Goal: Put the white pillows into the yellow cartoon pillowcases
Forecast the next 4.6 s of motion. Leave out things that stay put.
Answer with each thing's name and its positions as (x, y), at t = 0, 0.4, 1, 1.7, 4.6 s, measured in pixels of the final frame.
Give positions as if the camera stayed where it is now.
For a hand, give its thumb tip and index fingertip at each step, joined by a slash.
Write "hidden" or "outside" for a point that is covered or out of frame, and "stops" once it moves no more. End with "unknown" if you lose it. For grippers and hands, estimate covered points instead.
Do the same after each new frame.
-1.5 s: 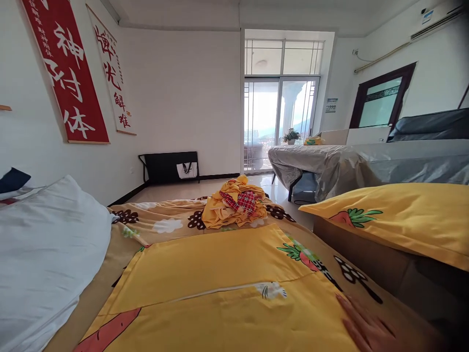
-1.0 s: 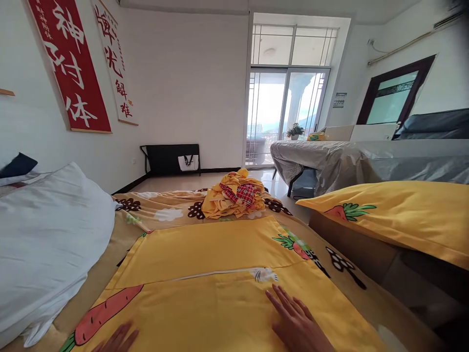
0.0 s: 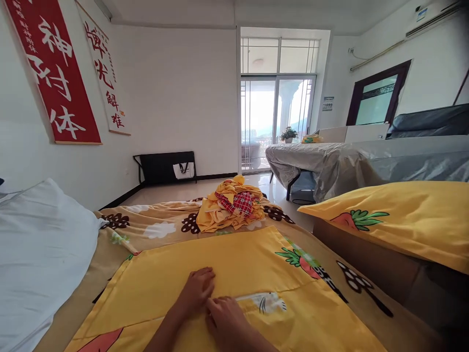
yellow cartoon pillowcase: (224, 286) (221, 290) (223, 288) (227, 288) outside
left hand: (212, 285)/(216, 274) (211, 300)/(216, 275) (209, 272)/(207, 260) (204, 266)/(205, 255) unknown
right hand: (211, 316)/(208, 313) (209, 327)/(212, 330) (204, 351)/(210, 349) outside outside/(137, 286)

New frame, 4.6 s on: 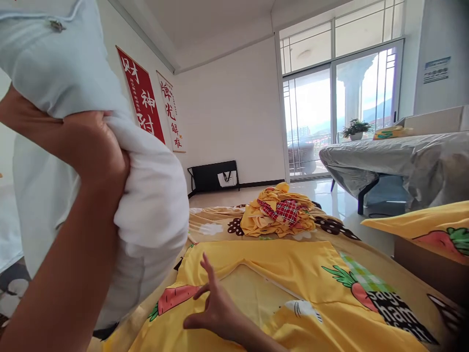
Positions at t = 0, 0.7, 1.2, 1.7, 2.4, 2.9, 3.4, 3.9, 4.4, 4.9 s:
white pillow: hidden hidden (300, 238) (278, 265) (291, 267) (324, 249) (339, 255) (326, 253) (329, 255) (339, 255)

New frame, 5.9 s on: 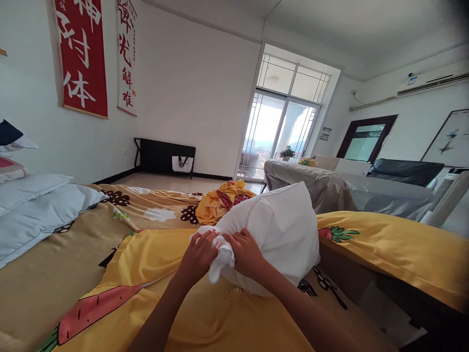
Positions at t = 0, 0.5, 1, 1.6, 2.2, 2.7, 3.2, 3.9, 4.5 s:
yellow cartoon pillowcase: (205, 303) (205, 303) (205, 303) (205, 303) (205, 303) (205, 303) (195, 291) (156, 313) (153, 317)
white pillow: (271, 235) (260, 247) (259, 252) (268, 248) (269, 242) (288, 231) (285, 235) (274, 264) (269, 263)
left hand: (216, 250)/(223, 245) (231, 268)/(242, 260) (236, 279)/(243, 284) (223, 263)/(225, 272) (247, 291)/(249, 308) (221, 271)/(229, 258) (228, 351)/(232, 311) (157, 265)/(164, 269) (171, 265)/(170, 267)
right hand: (227, 252)/(223, 241) (245, 250)/(241, 224) (249, 236)/(245, 234) (253, 275)/(249, 265) (252, 266)/(250, 244) (271, 240)/(275, 248) (253, 206)/(253, 209) (208, 266)/(207, 257) (208, 262)/(202, 261)

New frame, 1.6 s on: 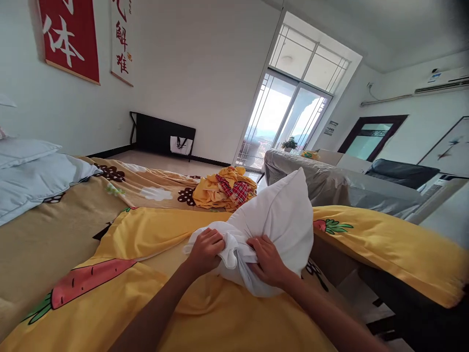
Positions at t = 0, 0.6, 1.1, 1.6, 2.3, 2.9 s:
yellow cartoon pillowcase: (165, 274) (165, 274) (165, 274) (191, 270) (151, 286) (148, 289)
white pillow: (267, 235) (269, 230) (289, 221) (289, 224) (270, 249) (266, 248)
left hand: (220, 245)/(222, 254) (246, 275)/(247, 290) (220, 254)/(231, 243) (219, 322)/(224, 288) (153, 243)/(160, 246) (167, 243)/(166, 245)
right hand: (249, 259)/(246, 249) (248, 251)/(249, 230) (270, 227)/(273, 235) (258, 193)/(258, 195) (204, 247)/(204, 238) (204, 243)/(198, 242)

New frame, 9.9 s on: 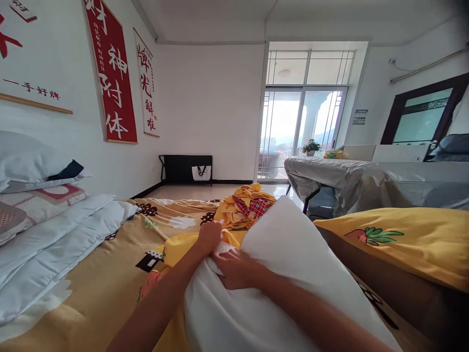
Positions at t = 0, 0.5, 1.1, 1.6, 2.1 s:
yellow cartoon pillowcase: (174, 284) (180, 297) (180, 318) (199, 267) (190, 269)
white pillow: (282, 279) (282, 295) (288, 296) (277, 271) (277, 273)
left hand: (221, 230)/(221, 228) (215, 251)/(213, 250) (209, 255)/(210, 261) (219, 214)/(220, 217) (162, 241)/(164, 253)
right hand: (218, 277)/(215, 264) (229, 246)/(230, 243) (225, 331)/(216, 315) (222, 254)/(220, 252) (213, 264)/(212, 259)

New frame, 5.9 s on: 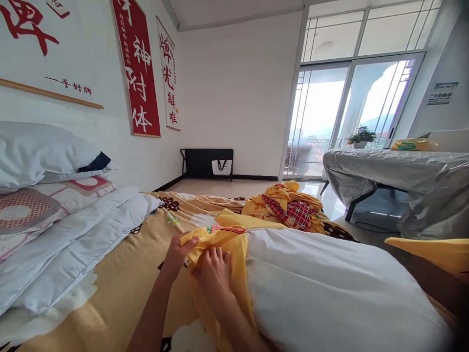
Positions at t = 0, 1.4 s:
yellow cartoon pillowcase: (227, 269) (232, 254)
left hand: (201, 241)/(200, 240) (216, 248)/(217, 240)
right hand: (200, 268)/(203, 259) (228, 253)/(227, 253)

